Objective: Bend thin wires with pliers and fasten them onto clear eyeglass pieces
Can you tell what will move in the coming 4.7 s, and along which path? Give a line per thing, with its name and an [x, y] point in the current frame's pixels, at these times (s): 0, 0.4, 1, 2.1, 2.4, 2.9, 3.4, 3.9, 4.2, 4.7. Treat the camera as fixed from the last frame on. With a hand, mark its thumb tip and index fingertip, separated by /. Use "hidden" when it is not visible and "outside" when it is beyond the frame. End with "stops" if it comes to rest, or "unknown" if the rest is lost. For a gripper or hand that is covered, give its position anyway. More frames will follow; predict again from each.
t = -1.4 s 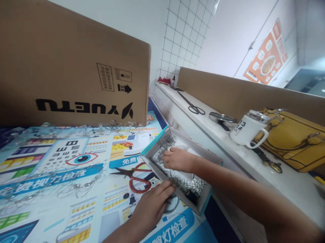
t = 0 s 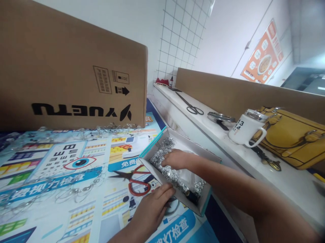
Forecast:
yellow-handled pliers: hidden hidden hidden hidden [183, 179] outside outside outside outside outside
clear plastic bag of small silver parts: [185, 178] [186, 180] [187, 183] [192, 169] [194, 165] hidden hidden hidden hidden hidden
left hand: [163, 204]/[176, 192] [163, 203]/[176, 191] [163, 201]/[176, 189] [171, 191]/[181, 183] [179, 182]/[187, 174] outside outside outside outside outside
right hand: [170, 166]/[166, 166] [179, 174]/[168, 167] [175, 177]/[169, 172] [184, 148]/[181, 147] [179, 140]/[178, 140] [106, 188]/[110, 184] [65, 237]/[63, 230] [77, 232]/outside [88, 228]/[38, 234] [75, 235]/[34, 242]

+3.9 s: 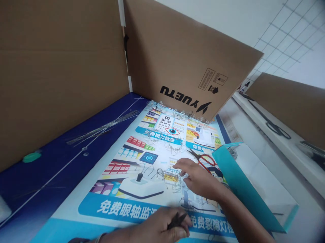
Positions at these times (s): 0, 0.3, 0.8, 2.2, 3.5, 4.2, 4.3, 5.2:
yellow-handled pliers: [177, 222] [177, 220] [177, 221] [164, 199] [186, 182] [197, 162] [196, 162] [193, 171]
left hand: [187, 232]/[190, 228] [189, 230]/[188, 227] [186, 232]/[187, 229] [168, 187]/[177, 180] [193, 188]/[188, 167] [162, 177]/[167, 175] [163, 180]/[168, 178] [154, 173]/[157, 177]
right hand: [190, 178]/[174, 168] [198, 180]/[181, 166] [198, 180]/[187, 170] [178, 217]/[175, 191] [181, 198]/[181, 173] [197, 165]/[199, 163] [197, 166]/[198, 164] [198, 171]/[191, 167]

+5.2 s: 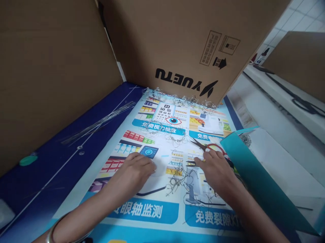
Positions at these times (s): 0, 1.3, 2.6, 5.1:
yellow-handled pliers: [198, 164] [203, 176] [204, 180] [202, 164]
left hand: [153, 170]/[156, 173] [169, 181]/[171, 182] [169, 175]/[167, 177] [8, 235]/[20, 226]
right hand: [205, 164]/[196, 159] [214, 176]/[205, 174] [212, 180]/[205, 178] unknown

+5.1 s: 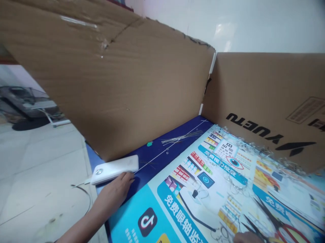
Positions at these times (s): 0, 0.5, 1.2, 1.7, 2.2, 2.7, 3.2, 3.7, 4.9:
small clear round piece: [167, 151] [167, 151] [171, 148] [171, 150] [206, 166] [277, 200] hidden hidden hidden
left hand: [133, 180]/[134, 179] [161, 156]/[162, 156] [176, 152]/[171, 150] [178, 154]/[171, 153] unknown

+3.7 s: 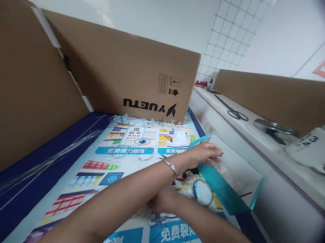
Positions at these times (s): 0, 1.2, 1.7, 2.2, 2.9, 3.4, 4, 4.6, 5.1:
yellow-handled pliers: [166, 175] [166, 175] [166, 175] [162, 176] [155, 177] [164, 176] stops
left hand: [225, 152]/[224, 154] [121, 182]/[124, 183] [112, 178]/[118, 178] [76, 202]/[78, 209] [98, 192]/[97, 195] [124, 192]/[134, 183] [129, 207]/[143, 200] [134, 231]/[143, 232] unknown

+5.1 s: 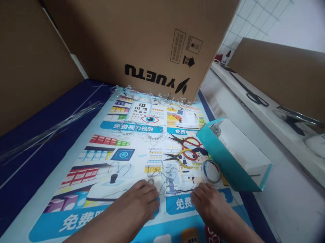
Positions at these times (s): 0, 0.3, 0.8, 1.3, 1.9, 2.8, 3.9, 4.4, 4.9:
thin wire with clear eyeglass piece: hidden hidden [167, 176] [167, 172] [162, 175] [157, 168] [141, 170] [139, 169] [101, 156]
right hand: [197, 201]/[195, 204] [192, 198]/[190, 199] [188, 195]/[188, 198] [185, 197]/[185, 198] [166, 176]/[165, 177] [162, 168]/[162, 172] [145, 170]/[146, 173] [142, 170]/[143, 173] [148, 167]/[145, 170]

